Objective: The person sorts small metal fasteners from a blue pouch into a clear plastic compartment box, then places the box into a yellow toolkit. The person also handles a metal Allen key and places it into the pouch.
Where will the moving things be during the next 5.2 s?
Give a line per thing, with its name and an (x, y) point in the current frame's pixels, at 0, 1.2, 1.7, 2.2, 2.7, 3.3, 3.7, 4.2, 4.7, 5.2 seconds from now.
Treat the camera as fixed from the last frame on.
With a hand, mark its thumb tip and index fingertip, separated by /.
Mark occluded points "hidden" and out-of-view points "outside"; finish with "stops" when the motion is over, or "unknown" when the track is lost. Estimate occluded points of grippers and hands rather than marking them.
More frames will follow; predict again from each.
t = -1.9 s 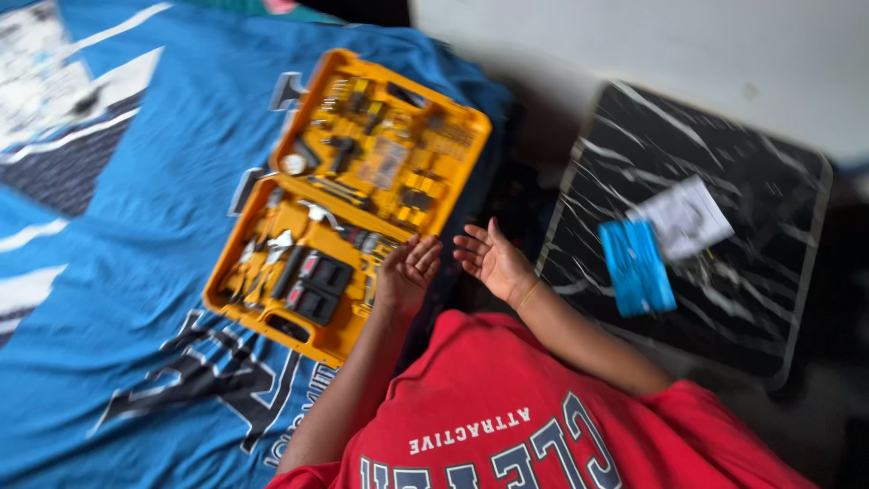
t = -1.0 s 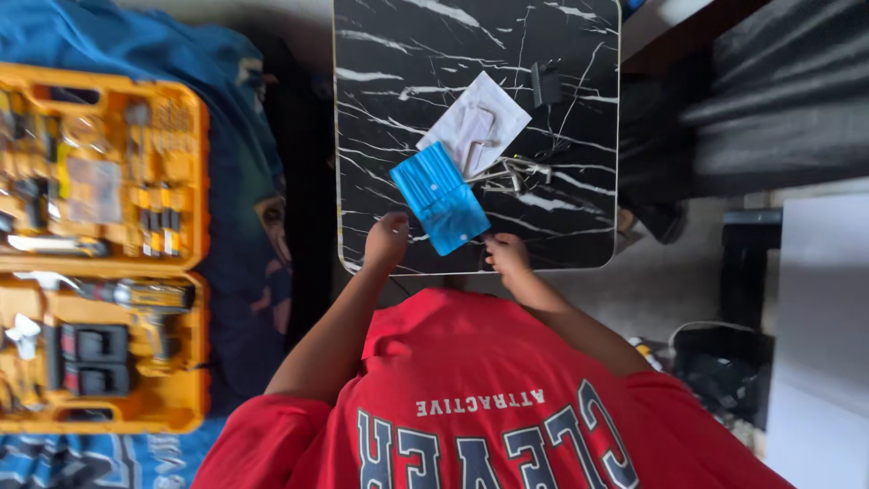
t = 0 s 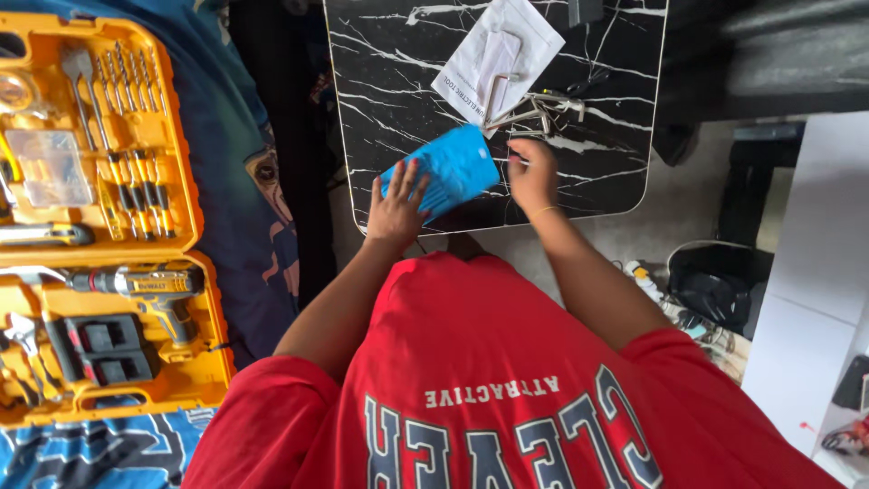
blue plastic pouch: (443, 171) (415, 136) (415, 134) (415, 137) (413, 134) (414, 133) (424, 140) (410, 144) stops
large metal Allen key: hidden (463, 125) (404, 99) (400, 97) (406, 98) (394, 103) (390, 129) (390, 116) (388, 138) (390, 139)
left hand: (427, 214)/(426, 175) (423, 215)/(395, 180) (423, 219)/(395, 179) (424, 221)/(397, 179) (424, 220)/(396, 179) (426, 219)/(397, 178) (424, 218)/(404, 175) (408, 201)/(385, 189) (387, 196)/(379, 188) (386, 193)/(381, 187)
right hand: (513, 157)/(512, 144) (493, 98)/(494, 97) (422, 71)/(423, 69) (418, 68)/(419, 67) (424, 73)/(428, 71) (405, 76)/(401, 71) (400, 115)/(391, 114) (409, 98)/(412, 96) (407, 133)/(411, 129) (408, 139)/(408, 128)

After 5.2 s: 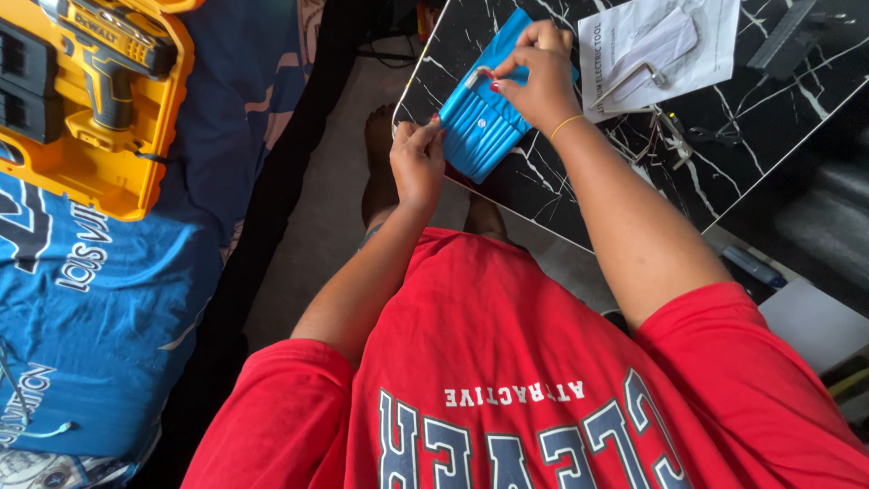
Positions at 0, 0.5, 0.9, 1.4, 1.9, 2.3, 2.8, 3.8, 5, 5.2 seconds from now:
blue plastic pouch: (492, 103) (492, 103) (496, 96) (500, 95) (503, 88) (500, 88) (493, 84) (532, 50) stops
large metal Allen key: (475, 79) (509, 46) (506, 65) (557, 53) (551, 89) (535, 100) (517, 99) (543, 56) stops
medium metal Allen key: hidden hidden hidden hidden hidden hidden hidden hidden (722, 95) (661, 110)
left hand: (440, 133)/(438, 124) (436, 131)/(431, 135) (437, 130)/(432, 128) (456, 161)/(445, 128) (473, 174)/(483, 143) (477, 173)/(483, 141) (479, 168)/(482, 132) (486, 159)/(502, 132) (549, 127)/(549, 124) (556, 128)/(566, 129)
right hand: (493, 90)/(502, 79) (554, 24)/(559, 23) (558, 61)/(534, 51) (599, 23)/(582, 5) (574, 43)/(573, 16) (551, 66)/(559, 58) (536, 103)/(530, 86) (571, 149)/(577, 115) (750, 118)/(747, 118) (703, 126)/(701, 113)

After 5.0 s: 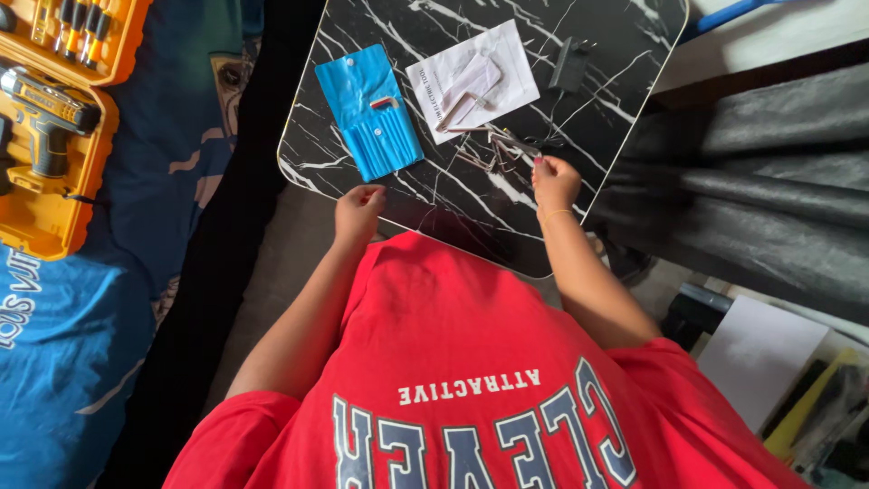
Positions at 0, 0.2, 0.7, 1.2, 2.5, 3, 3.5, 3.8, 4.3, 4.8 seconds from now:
blue plastic pouch: (368, 113) (368, 113) (368, 113) (337, 167) (315, 170) (312, 173) (312, 173) (325, 186) (322, 201) (314, 193)
medium metal Allen key: (516, 145) (464, 165) (357, 194) (295, 163) (300, 177) (300, 177) (300, 177) (315, 186) (302, 192) (280, 200)
slim metal Allen key: (458, 106) (458, 106) (458, 106) (458, 106) (458, 106) (427, 157) (413, 164) (357, 168) (324, 176) (303, 176)
left hand: (379, 192)/(382, 189) (383, 192)/(395, 191) (346, 223)/(353, 217) (334, 250)/(308, 241) (327, 244)/(308, 238) (328, 234)/(319, 233) (309, 192)/(300, 194) (317, 189)/(303, 176) (298, 190)/(288, 187) (344, 264)/(312, 229)
right hand: (536, 159)/(535, 160) (491, 172)/(487, 163) (372, 177)/(362, 171) (294, 137)/(278, 135) (357, 181)/(346, 174) (440, 150)/(443, 146) (426, 165)/(423, 162) (370, 156)/(366, 149) (331, 163)/(323, 156) (296, 161)/(289, 155)

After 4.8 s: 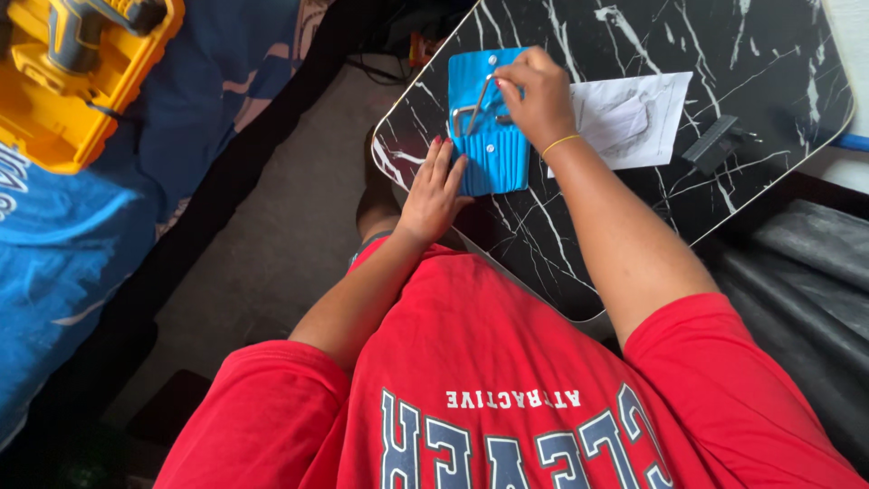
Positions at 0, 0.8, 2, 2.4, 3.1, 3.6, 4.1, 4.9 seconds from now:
blue plastic pouch: (489, 122) (489, 121) (489, 121) (489, 121) (499, 126) (495, 141) stops
large metal Allen key: (506, 120) (506, 120) (506, 120) (506, 120) (506, 120) (527, 129) stops
slim metal Allen key: (481, 101) (475, 135) (505, 112) (513, 105) (516, 109) (515, 122) (516, 127) (518, 142)
left hand: (469, 204)/(465, 156) (479, 134)/(482, 118) (494, 76)/(497, 85) (501, 67)/(503, 76) (486, 100)/(510, 81) (490, 111)/(503, 90) (497, 110)/(505, 101) (497, 137)/(511, 135)
right hand: (500, 82)/(498, 73) (481, 158)/(478, 143) (541, 130)/(539, 126) (530, 148)/(528, 141) (528, 155)/(533, 118) (524, 134)/(525, 118) (530, 120)/(534, 113) (526, 116)/(534, 112)

